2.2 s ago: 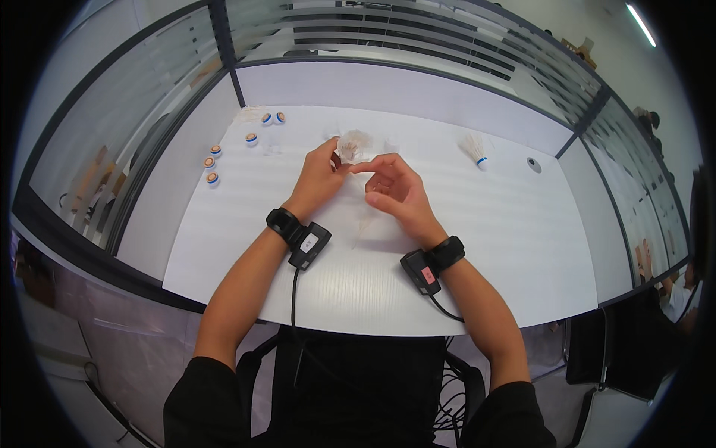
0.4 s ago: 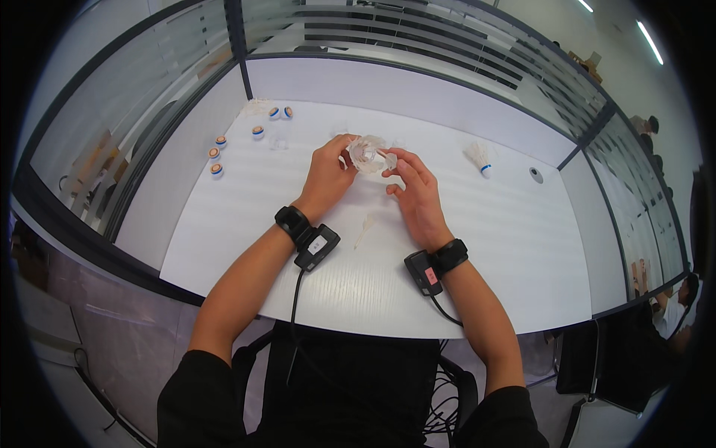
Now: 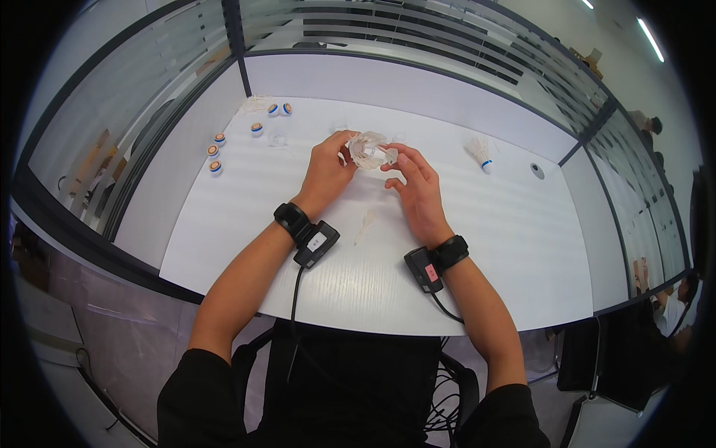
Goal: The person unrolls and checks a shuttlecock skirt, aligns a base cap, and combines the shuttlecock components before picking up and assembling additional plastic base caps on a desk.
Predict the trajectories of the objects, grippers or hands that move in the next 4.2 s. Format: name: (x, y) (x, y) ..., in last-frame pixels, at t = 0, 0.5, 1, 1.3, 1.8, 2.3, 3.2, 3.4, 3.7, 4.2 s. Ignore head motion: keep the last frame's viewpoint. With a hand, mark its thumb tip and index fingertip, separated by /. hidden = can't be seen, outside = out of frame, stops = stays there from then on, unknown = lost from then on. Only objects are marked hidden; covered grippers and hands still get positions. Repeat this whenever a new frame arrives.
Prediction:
right hand: (400, 157)/(386, 147) (385, 166)/(385, 147) (383, 167)/(383, 150) (381, 168)/(383, 151) (395, 158)/(389, 151) (405, 153)/(393, 140) (414, 150)/(400, 139) (410, 152)/(395, 147) (382, 175)/(395, 155) (370, 193)/(390, 158)

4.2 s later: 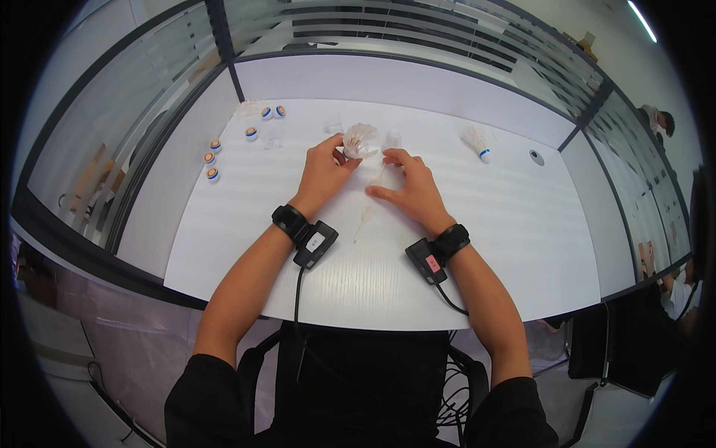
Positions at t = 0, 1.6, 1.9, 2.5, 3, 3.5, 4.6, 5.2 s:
white feather shuttlecock skirt: (360, 141) (366, 153) (361, 155) (349, 156) (351, 158) stops
single white feather: (378, 175) (376, 168) (369, 166) (370, 162) (369, 170) stops
left hand: (357, 161)/(354, 145) (357, 164)/(359, 147) (350, 159)/(357, 140) (342, 161)/(345, 144) (344, 164)/(350, 147) stops
right hand: (369, 190)/(386, 154) (397, 147)/(382, 151) (378, 163)/(376, 172) (379, 168)/(380, 180) (378, 173)/(383, 188) (377, 174)/(383, 188) (368, 172)/(368, 183) (370, 170)/(371, 182)

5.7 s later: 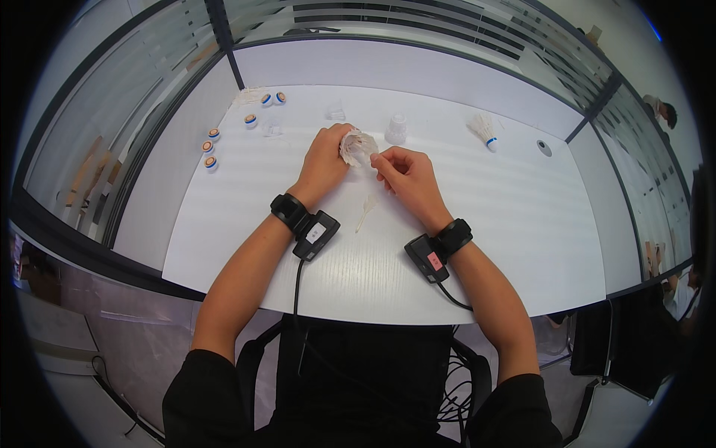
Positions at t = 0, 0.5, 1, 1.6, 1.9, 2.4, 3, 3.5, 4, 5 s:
white feather shuttlecock skirt: (358, 149) (359, 149) (358, 148) (358, 147) (358, 148) (360, 150) (356, 135) (364, 145) stops
single white feather: (367, 208) (367, 208) (367, 208) (367, 208) (367, 208) (367, 208) (367, 208) (367, 208) (367, 208) (383, 184)
right hand: (373, 160)/(374, 172) (375, 161)/(374, 168) (377, 159)/(375, 166) (374, 160)/(375, 168) (374, 161)/(375, 168) (376, 163)/(377, 168) (429, 138)/(426, 143) (368, 237)/(370, 179) (362, 242)/(363, 184) (379, 164)/(381, 164)

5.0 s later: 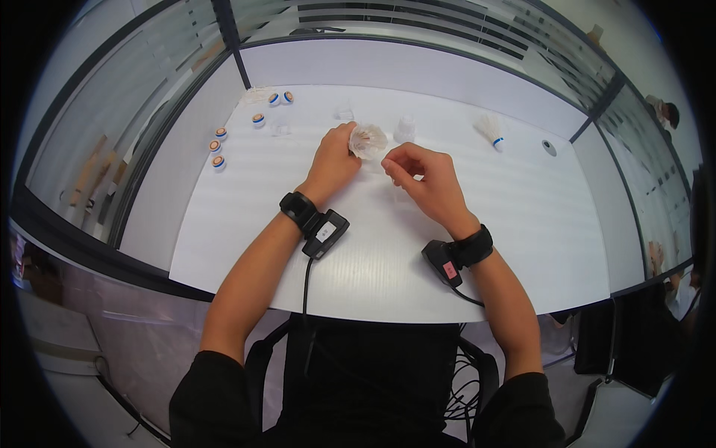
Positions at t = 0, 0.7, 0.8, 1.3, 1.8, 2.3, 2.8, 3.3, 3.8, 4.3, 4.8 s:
white feather shuttlecock skirt: (368, 142) (361, 125) (368, 131) (371, 138) stops
single white feather: (393, 184) (397, 170) (397, 169) (398, 163) (397, 159) stops
left hand: (356, 153)/(361, 135) (380, 145)/(379, 141) (389, 153)/(386, 149) (396, 165)/(391, 152) (395, 162)/(390, 154) (391, 161)/(384, 152) (393, 161)/(382, 153) (393, 165)/(385, 159) (388, 161)/(381, 161) (389, 157)/(382, 156) (394, 159)/(388, 156)
right hand: (388, 164)/(389, 164) (402, 147)/(403, 152) (406, 145)/(406, 151) (402, 148)/(398, 150) (403, 150)/(395, 151) (405, 149)/(402, 151) (404, 153)/(405, 151) (400, 161)/(406, 160) (395, 166)/(402, 164) (400, 165)/(401, 163) (403, 152)/(398, 152)

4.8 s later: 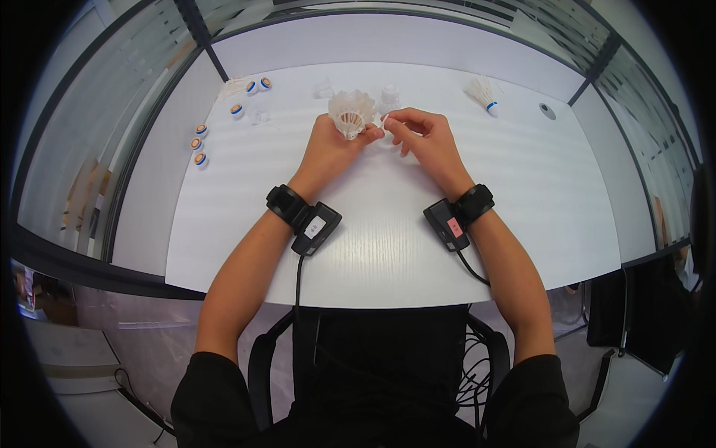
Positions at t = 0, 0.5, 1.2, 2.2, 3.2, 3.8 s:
white feather shuttlecock skirt: (351, 113) (344, 117) (366, 125) (362, 126) (362, 128) (355, 115)
left hand: (381, 133)/(374, 131) (382, 129)/(374, 125) (368, 139)/(377, 126) (360, 145)/(372, 135) (365, 147)/(371, 138) (382, 139)/(376, 131)

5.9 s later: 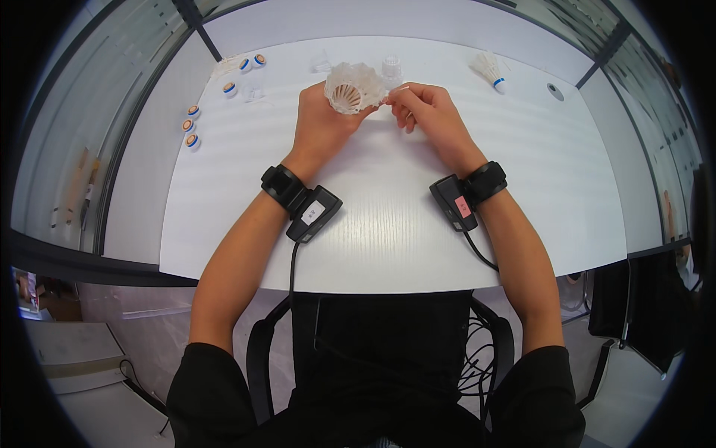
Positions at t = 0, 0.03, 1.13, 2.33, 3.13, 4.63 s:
white feather shuttlecock skirt: (354, 88) (353, 89) (381, 109) (359, 90) (366, 89) (342, 81)
left hand: (374, 106)/(371, 92) (372, 105)/(370, 91) (372, 115)/(376, 103) (382, 106)/(375, 95) (387, 105)/(377, 92) (387, 93)/(378, 90)
right hand: (391, 95)/(385, 106) (389, 96)/(383, 106) (388, 115)/(387, 111) (393, 102)/(389, 100) (399, 99)/(395, 105) (397, 90)/(391, 90)

